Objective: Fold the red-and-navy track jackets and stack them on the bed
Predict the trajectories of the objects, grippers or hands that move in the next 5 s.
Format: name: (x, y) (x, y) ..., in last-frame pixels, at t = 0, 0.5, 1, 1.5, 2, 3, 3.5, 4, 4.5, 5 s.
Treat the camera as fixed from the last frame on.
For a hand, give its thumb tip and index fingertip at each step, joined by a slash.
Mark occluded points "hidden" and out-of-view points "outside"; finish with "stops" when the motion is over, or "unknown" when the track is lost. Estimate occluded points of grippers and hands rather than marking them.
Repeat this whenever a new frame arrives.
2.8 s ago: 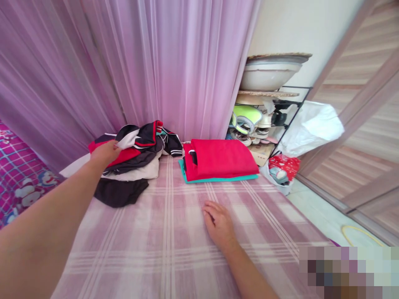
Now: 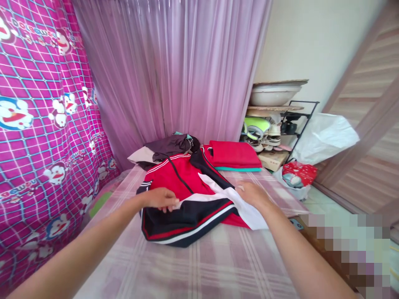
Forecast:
red, navy and white track jacket: (187, 193) (188, 193) (191, 208) (190, 208) (192, 206) (186, 194) (183, 193) (193, 211) (194, 209) (195, 205)
left hand: (178, 202)/(174, 210) (153, 186)/(153, 180) (145, 220)/(141, 215) (167, 182)/(165, 181) (170, 188)/(169, 188) (145, 179)/(142, 178) (140, 197)/(135, 200) (139, 204)/(135, 208) (158, 172)/(157, 165) (159, 173)/(157, 175)
right hand: (237, 187)/(235, 184) (231, 200)/(230, 198) (260, 204)/(251, 195) (223, 186)/(229, 181) (227, 182)/(220, 177) (230, 167)/(231, 161) (242, 203)/(242, 203) (266, 194)/(261, 181) (213, 153)/(218, 145) (220, 148)/(219, 148)

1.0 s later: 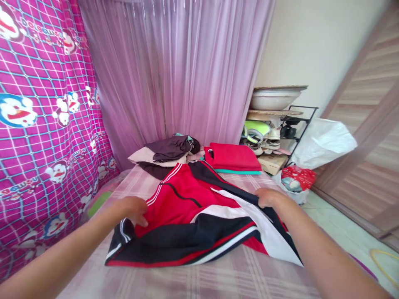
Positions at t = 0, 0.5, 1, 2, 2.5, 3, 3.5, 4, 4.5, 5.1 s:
red, navy and white track jacket: (190, 209) (189, 209) (192, 207) (185, 195) (183, 194) (192, 212) (193, 210) (194, 206) (188, 196) (188, 204)
left hand: (144, 220)/(140, 215) (167, 183)/(164, 181) (170, 189)/(169, 189) (145, 179)/(141, 178) (140, 197)/(134, 200) (139, 203)/(134, 208) (158, 173)/(157, 165) (159, 173)/(157, 176) (152, 151)/(148, 152) (143, 184)/(138, 183)
right hand: (259, 206)/(250, 198) (222, 188)/(228, 183) (226, 184)/(220, 179) (230, 169)/(231, 164) (241, 205)/(241, 205) (265, 197)/(260, 184) (213, 155)/(218, 147) (220, 150)/(219, 150) (238, 126)/(242, 110) (238, 182)/(241, 181)

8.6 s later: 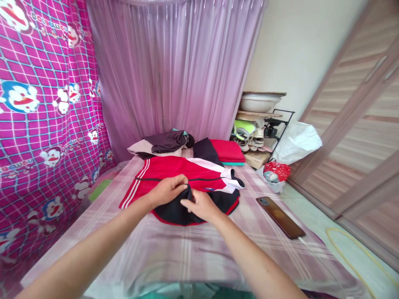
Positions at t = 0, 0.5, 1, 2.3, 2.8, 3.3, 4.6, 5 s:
red, navy and white track jacket: (181, 179) (182, 181) (182, 181) (183, 189) (188, 194) (179, 195) (181, 193) (179, 191)
left hand: (184, 185)/(183, 187) (166, 210)/(168, 197) (150, 206)/(157, 200) (136, 190)/(134, 191) (138, 192)/(134, 196) (137, 191)/(134, 191) (157, 206)/(160, 192) (157, 207)/(161, 194)
right hand: (184, 202)/(183, 194) (246, 178)/(239, 176) (231, 197)/(228, 195) (227, 195)/(226, 192) unknown

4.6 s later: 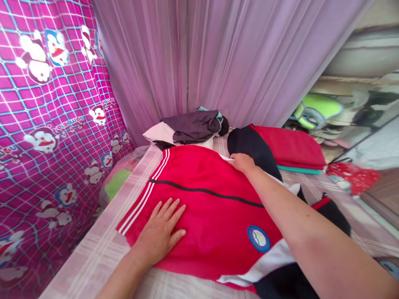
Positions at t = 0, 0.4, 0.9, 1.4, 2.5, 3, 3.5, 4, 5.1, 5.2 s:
red, navy and white track jacket: (215, 208) (213, 206) (215, 204) (223, 205) (226, 208) (228, 207) (222, 197) (223, 196) (235, 212) (234, 209)
left hand: (183, 230)/(186, 207) (183, 232)/(189, 211) (182, 225)/(186, 216) (182, 240)/(182, 228) (139, 237)/(148, 218) (146, 222)/(146, 212) stops
right hand: (229, 159)/(230, 157) (221, 157)/(218, 151) (247, 185)/(243, 182) (317, 224)/(322, 224) (372, 209)/(357, 208) (367, 257)/(347, 238) (376, 265)/(346, 249) (370, 264)/(343, 252) (378, 207)/(375, 200) (372, 161)/(364, 152)

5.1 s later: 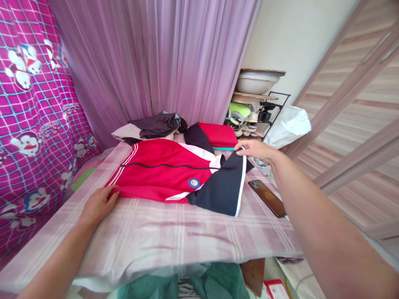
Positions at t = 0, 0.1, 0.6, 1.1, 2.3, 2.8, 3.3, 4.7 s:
left hand: (119, 192)/(119, 189) (119, 192)/(119, 189) (119, 192)/(120, 188) (123, 191)/(125, 191) (139, 180)/(135, 186) (139, 178)/(133, 182) (115, 185)/(112, 184) (178, 202)/(180, 190)
right hand: (234, 152)/(236, 150) (232, 133)/(231, 130) (220, 176)/(223, 180) (236, 178)/(235, 181) (201, 154)/(203, 150) (214, 142)/(218, 136) (235, 181)/(237, 185) (215, 191)/(214, 182)

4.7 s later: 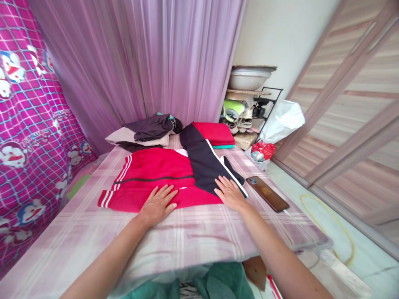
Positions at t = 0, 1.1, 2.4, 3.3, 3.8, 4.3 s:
left hand: (176, 204)/(178, 192) (99, 194)/(103, 190) unknown
right hand: (214, 189)/(212, 181) (223, 188)/(219, 184) (223, 188)/(219, 184) (222, 188)/(218, 184) (234, 174)/(231, 176) (222, 171)/(225, 173)

